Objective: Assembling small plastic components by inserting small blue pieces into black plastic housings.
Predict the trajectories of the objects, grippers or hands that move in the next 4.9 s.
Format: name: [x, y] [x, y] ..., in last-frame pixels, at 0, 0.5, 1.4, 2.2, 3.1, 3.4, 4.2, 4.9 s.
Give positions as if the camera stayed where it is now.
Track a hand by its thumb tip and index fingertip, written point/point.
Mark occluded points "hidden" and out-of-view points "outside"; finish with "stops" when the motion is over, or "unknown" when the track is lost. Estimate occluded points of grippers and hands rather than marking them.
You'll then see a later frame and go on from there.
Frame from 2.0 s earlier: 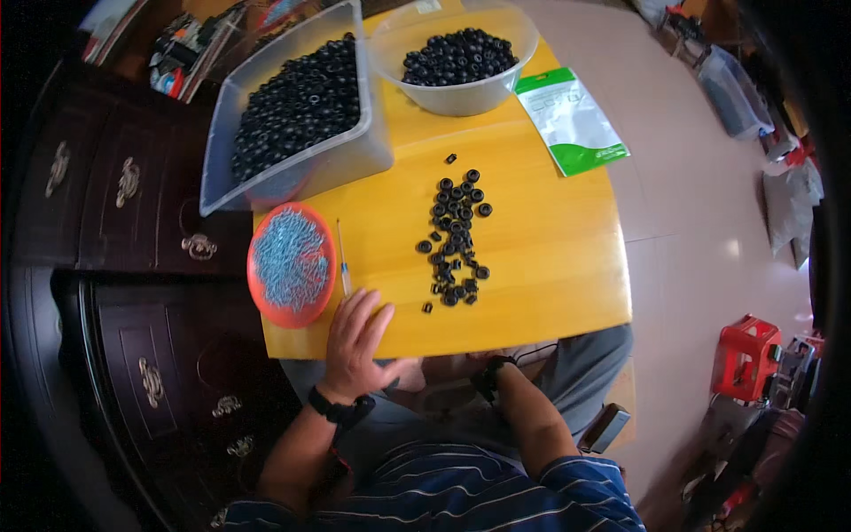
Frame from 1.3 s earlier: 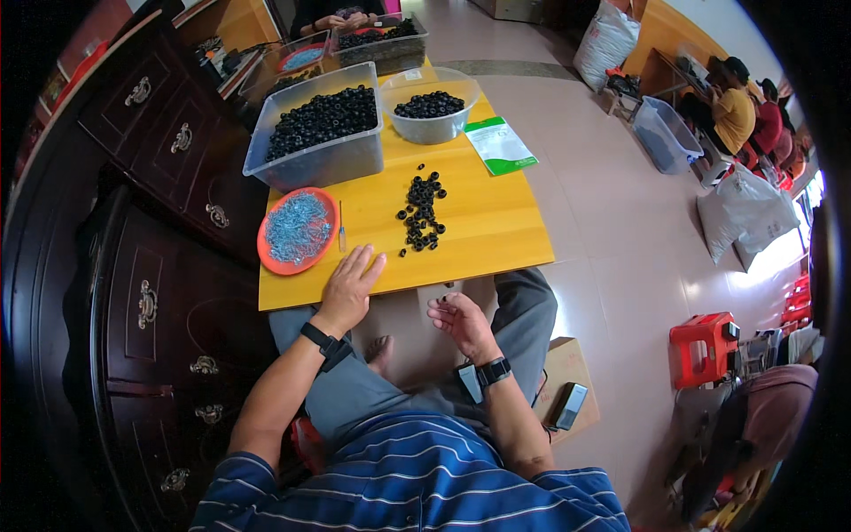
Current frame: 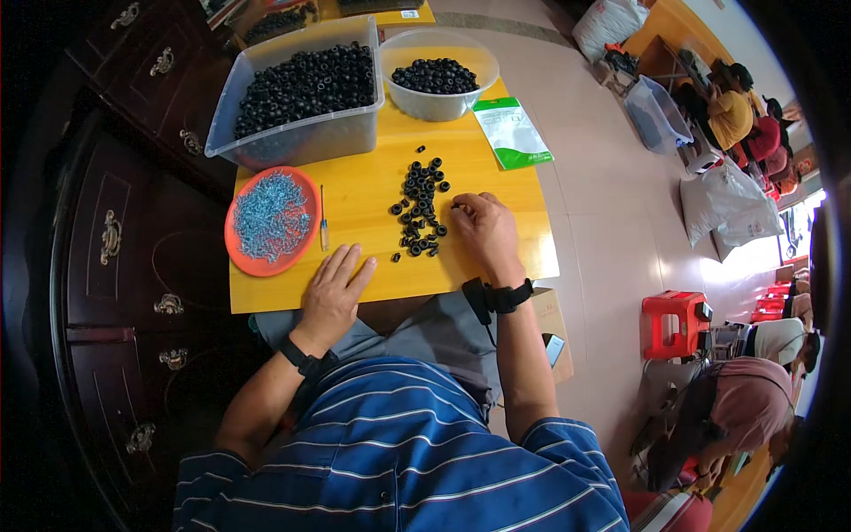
left hand: [352, 293]/[371, 261] [399, 314]/[396, 268] [407, 269]/[416, 232] [275, 253]/[275, 246] [280, 255]/[283, 251] [285, 254]/[288, 253] [286, 251]/[288, 249] [280, 242]/[278, 241]
right hand: [458, 211]/[459, 205] [453, 214]/[451, 206] [437, 251]/[443, 235] [461, 245]/[461, 238] [449, 244]/[450, 238] [455, 246]/[456, 239] [454, 246]/[456, 241] [448, 244]/[449, 238]

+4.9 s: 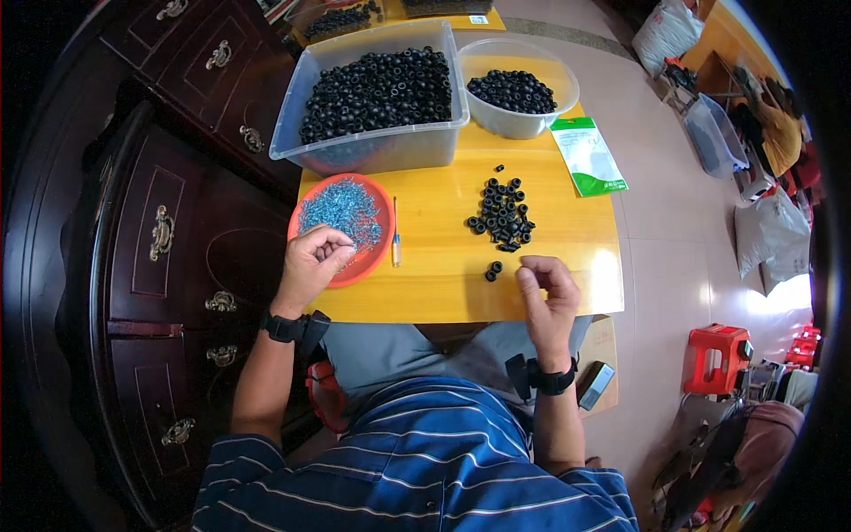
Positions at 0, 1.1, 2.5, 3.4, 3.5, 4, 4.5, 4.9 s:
black plastic wheel: [496, 267] [496, 267] [496, 267] [496, 267] [496, 267] [497, 265] [523, 286] [514, 298]
small bluish metal pin: [348, 246] [405, 285] [398, 308] [405, 310] [412, 310] [425, 317] [465, 302] [506, 296]
left hand: [349, 252]/[347, 250] [414, 291]/[415, 282] [396, 311]/[394, 307] [402, 313]/[401, 310] [409, 313]/[407, 310] [422, 318]/[421, 314] [458, 306]/[458, 297] [499, 299]/[504, 288]
right hand: [523, 270]/[524, 264] [422, 276]/[411, 293] [435, 255]/[440, 255] [513, 280]/[513, 273] [519, 285]/[518, 274] [502, 275]/[497, 262] [516, 297]/[525, 280] [511, 308]/[512, 287]

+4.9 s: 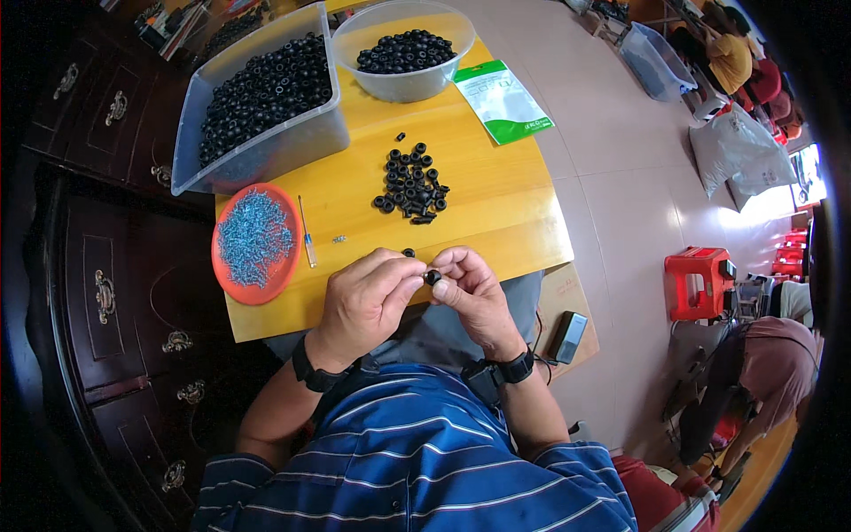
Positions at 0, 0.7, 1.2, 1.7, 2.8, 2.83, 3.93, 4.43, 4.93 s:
black plastic wheel: [432, 277] [429, 279] [447, 275] [448, 269] [416, 261] [415, 259] [426, 262] [428, 262] [422, 266]
small bluish metal pin: [424, 275] [430, 278] [445, 274] [446, 267] hidden hidden hidden hidden hidden
black plastic wheel: hidden hidden hidden [406, 215] [409, 252] [409, 250] hidden hidden hidden
left hand: [418, 280]/[419, 267] [425, 286]/[433, 262] [398, 233]/[400, 212] [403, 222]/[405, 211] [410, 261]/[409, 247] [409, 260]/[409, 247] [412, 274]/[415, 262] stops
right hand: [438, 285]/[436, 262] [433, 284]/[428, 266] [447, 284]/[450, 268] [447, 277]/[450, 260] [418, 273]/[424, 260] [422, 269]/[424, 259] [439, 259]/[427, 254] [441, 258]/[431, 253] [435, 260]/[427, 258]

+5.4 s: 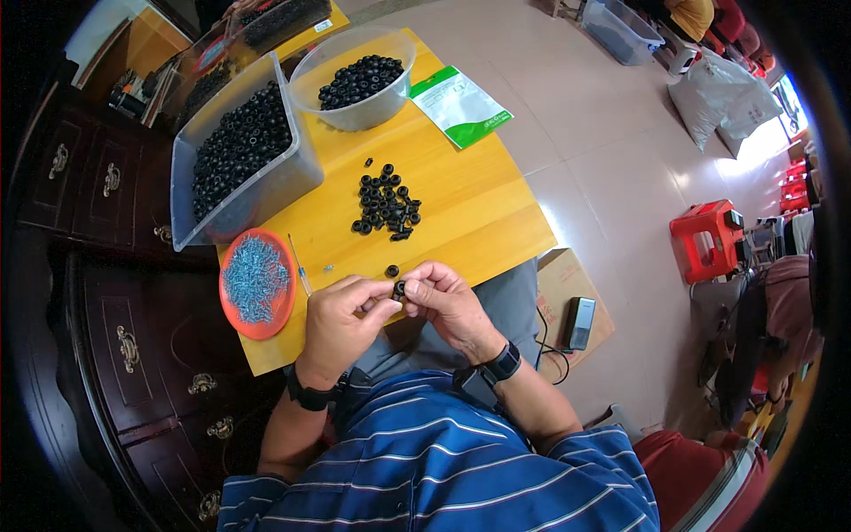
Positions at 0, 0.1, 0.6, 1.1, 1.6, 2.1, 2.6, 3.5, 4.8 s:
black plastic wheel: [399, 290] [399, 287] [403, 287] [402, 286] [394, 307] [394, 318] [388, 316] [385, 316] [362, 114]
left hand: [393, 305]/[390, 288] [392, 302]/[389, 288] [394, 301]/[391, 291] [392, 301]/[391, 292] [392, 325]/[398, 291] [398, 334]/[395, 310] [395, 324]/[391, 309] [396, 325]/[391, 302] [368, 332]/[362, 318]
right hand: [409, 286]/[406, 282] [411, 282]/[406, 279] [416, 280]/[411, 278] [415, 279]/[411, 278] [405, 296]/[409, 294] [403, 305]/[411, 305] [398, 306]/[406, 306] [394, 308]/[404, 305] [366, 109]/[368, 109]

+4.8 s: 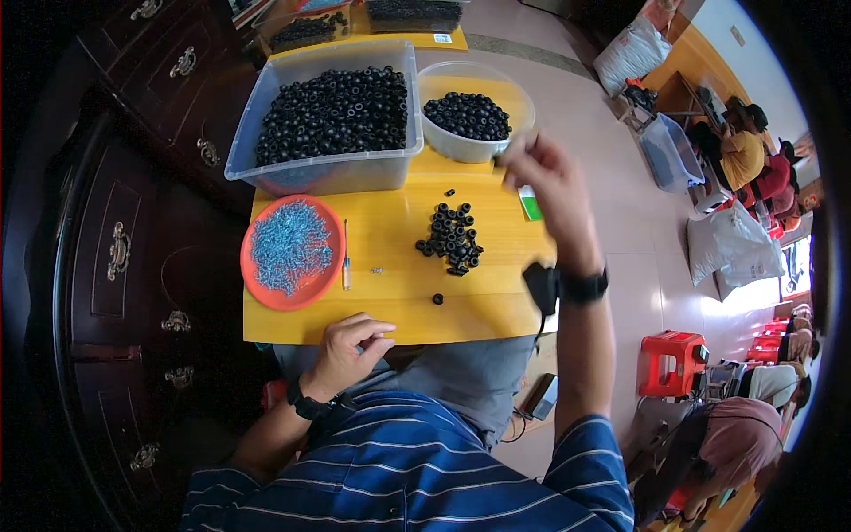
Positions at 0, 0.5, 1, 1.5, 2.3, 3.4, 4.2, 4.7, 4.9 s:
small bluish metal pins: [376, 270] [376, 270] [405, 290] [437, 313] [426, 316] [412, 310] [413, 313] [430, 331] [430, 334]
left hand: [390, 342]/[391, 328] [376, 295]/[376, 277] [382, 274]/[377, 273] [430, 322]/[432, 315] [419, 315]/[415, 314] [409, 311]/[405, 314] [407, 315]/[404, 315] [421, 330]/[420, 325] [424, 333]/[421, 330]
right hand: [506, 159]/[505, 158] [476, 239]/[474, 240] [446, 314]/[442, 307] [443, 310]/[430, 321] [427, 322]/[424, 324] [473, 268]/[472, 271] [492, 279]/[488, 277] [438, 326]/[426, 333] [438, 327]/[427, 335]

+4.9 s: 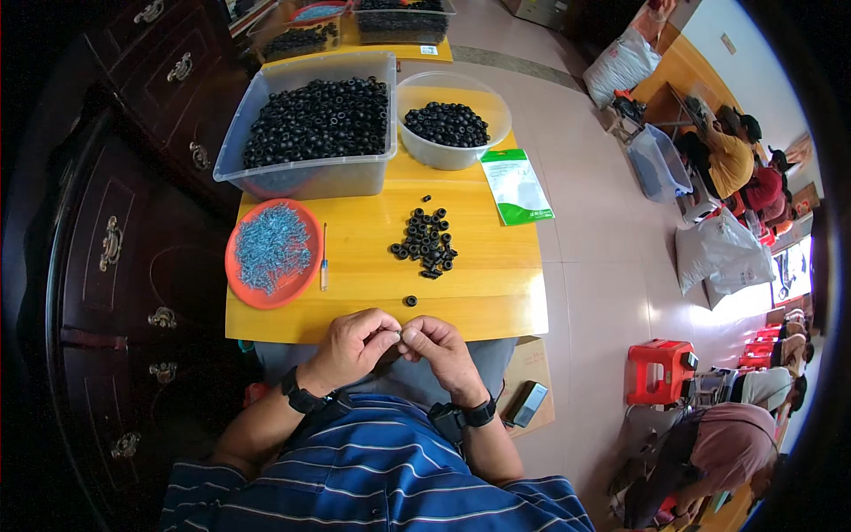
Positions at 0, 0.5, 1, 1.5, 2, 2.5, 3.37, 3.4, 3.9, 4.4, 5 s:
small bluish metal pins: [400, 335] [400, 325] [397, 325] [396, 330] [398, 332] [398, 322] [393, 313] stops
left hand: [395, 334]/[392, 331] [395, 323]/[389, 330] [392, 322]/[387, 335] [391, 329]/[384, 335] [392, 332]/[385, 342] [390, 321]/[390, 322] [387, 307]/[386, 317] [387, 308]/[385, 318] [389, 307]/[384, 316] [388, 312]/[393, 302] [387, 318]/[381, 316]
right hand: [409, 329]/[400, 337] [404, 327]/[402, 331] [403, 327]/[395, 332] [401, 336]/[393, 338] [399, 338]/[394, 337] [398, 327]/[397, 328] [392, 321]/[395, 316] stops

